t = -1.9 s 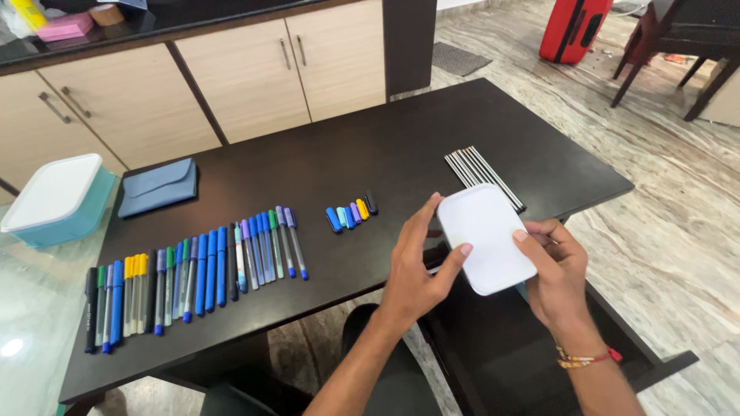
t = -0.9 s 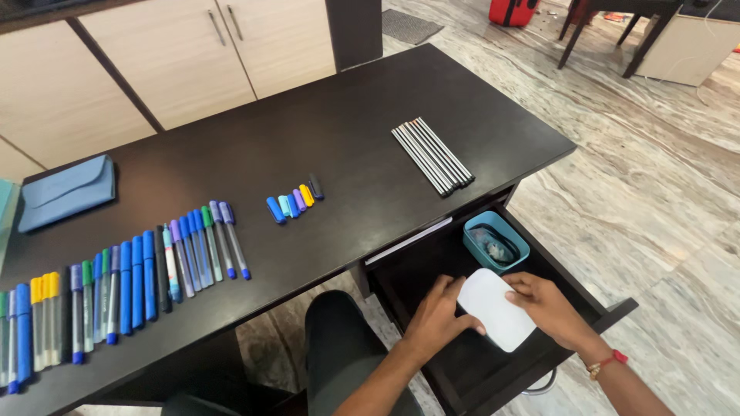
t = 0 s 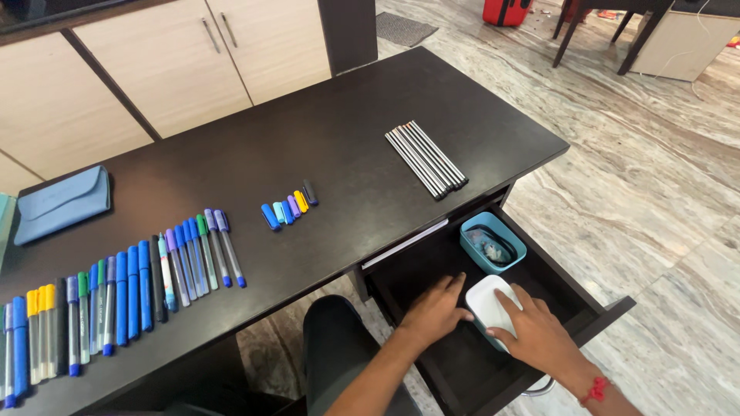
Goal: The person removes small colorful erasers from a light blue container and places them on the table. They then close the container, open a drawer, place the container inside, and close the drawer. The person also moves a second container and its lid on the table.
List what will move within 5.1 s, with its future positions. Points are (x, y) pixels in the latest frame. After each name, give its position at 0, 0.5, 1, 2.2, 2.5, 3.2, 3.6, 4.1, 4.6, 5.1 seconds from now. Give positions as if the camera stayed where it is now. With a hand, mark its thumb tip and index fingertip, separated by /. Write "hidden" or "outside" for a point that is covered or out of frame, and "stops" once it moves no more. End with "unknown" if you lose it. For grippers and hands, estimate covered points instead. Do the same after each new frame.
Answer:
small light blue container with white lid: (495, 310) (506, 309) (520, 298) (506, 396) stops
dark desk drawer with metal handle: (490, 318) (490, 318) (490, 318) (490, 318) (490, 318) (488, 314) (481, 307) (470, 291) (453, 272) (440, 261)
left hand: (471, 317)/(460, 274) (448, 311)/(446, 278) (447, 313)/(446, 281) (485, 287)/(468, 227) (489, 318)/(461, 246) (491, 395)/(496, 330) (492, 397)/(498, 332) (458, 368)/(472, 303) (423, 318)/(436, 279) (403, 291)/(397, 251)
right hand: (490, 332)/(497, 289) (502, 326)/(512, 288) (517, 313)/(519, 284) (501, 234)/(529, 180) (494, 290)/(514, 248) (561, 379)/(543, 349) (546, 375)/(532, 341) (514, 328)/(503, 299) (476, 288)/(478, 275) (453, 282)/(453, 251)

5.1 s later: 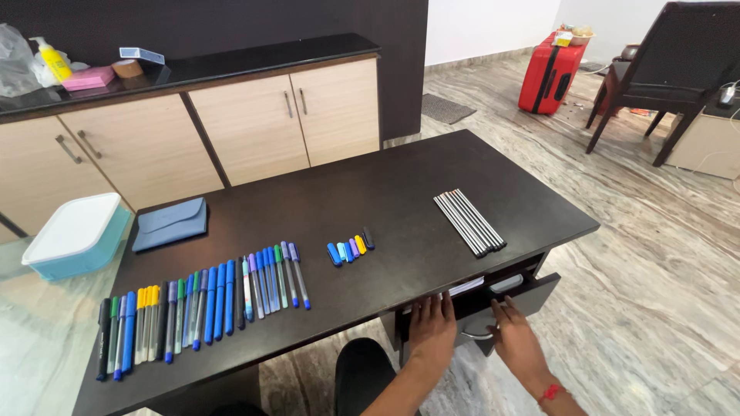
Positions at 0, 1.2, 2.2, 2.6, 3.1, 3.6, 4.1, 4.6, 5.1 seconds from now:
dark desk drawer with metal handle: (478, 314) (463, 312) (463, 308) (463, 308) (463, 308) hidden hidden hidden hidden
large white lid: (72, 228) (72, 228) (72, 228) (72, 228) (72, 228) (72, 228) (72, 228) (86, 206) (88, 206)
left hand: (445, 332)/(443, 294) (504, 324)/(515, 284) (389, 255)/(365, 192) (309, 246)/(288, 196) (226, 223)/(196, 182) (181, 211)/(154, 174) (134, 203)/(97, 174) (112, 207)/(52, 204) (108, 217)/(52, 206)
right hand: (492, 330)/(495, 301) (538, 269)/(544, 263) (432, 216)/(451, 186) (330, 234)/(337, 197) (251, 228)/(259, 195) (217, 214)/(229, 189) (208, 223)/(217, 198) (219, 235)/(223, 220) (227, 232)/(231, 223)

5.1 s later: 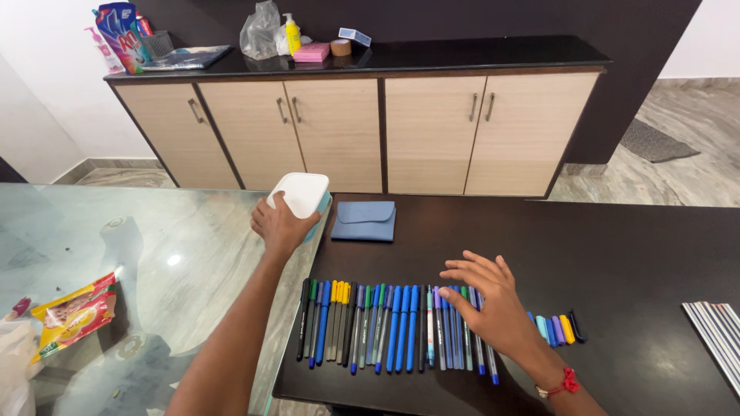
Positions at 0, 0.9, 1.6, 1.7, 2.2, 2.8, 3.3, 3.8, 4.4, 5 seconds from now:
large white lid: (298, 194) (454, 231) (472, 235) (469, 232) (465, 217) (463, 218) (480, 215) stops
large light blue container: (317, 213) (317, 213) (317, 213) (317, 213) (317, 213) (317, 213) (317, 213) (317, 213) (307, 201) (305, 201)
left hand: (317, 216)/(280, 193) (447, 277)/(435, 211) (422, 246)/(404, 199) (416, 240)/(398, 197) (393, 233)/(382, 200) (382, 242)/(373, 207) (376, 237)/(365, 205) (363, 226)/(351, 197) (327, 203)/(288, 178) (320, 214)/(278, 188)
right hand: (443, 296)/(444, 281) (485, 264)/(468, 236) (502, 259)/(481, 243) (503, 256)/(478, 242) (497, 244)/(472, 225) (477, 244)/(465, 228) (443, 227)/(439, 216) (446, 242)/(442, 231) (440, 248)/(437, 240) (442, 249)/(439, 243)

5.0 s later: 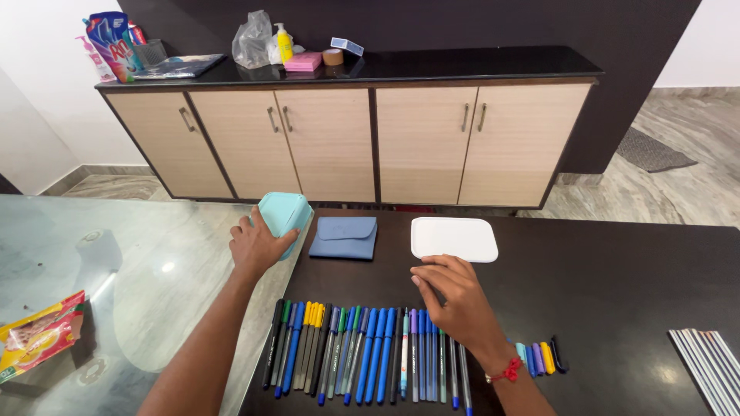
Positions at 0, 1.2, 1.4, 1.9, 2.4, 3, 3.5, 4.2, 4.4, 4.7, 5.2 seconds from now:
large light blue container: (283, 220) (400, 236) (414, 248) (435, 254) (475, 262) (562, 277) (584, 299) (627, 344) (633, 376) (643, 404) (680, 404)
left hand: (296, 235)/(252, 207) (358, 236)/(405, 236) (368, 244)/(418, 249) (384, 254)/(410, 263) (418, 273)/(424, 262) (439, 308)/(444, 294) (475, 345)/(476, 320) (506, 400)/(509, 365) (501, 407)/(506, 374) outside/(494, 392) (488, 415)/(490, 370)
right hand: (415, 282)/(413, 275) (458, 256)/(459, 233) (452, 258)/(441, 243) (456, 276)/(461, 253) (507, 286)/(517, 262) (599, 289)/(604, 287) (623, 310)/(633, 308) (675, 358)/(683, 348) (686, 394)/(696, 381) outside/(709, 415) outside

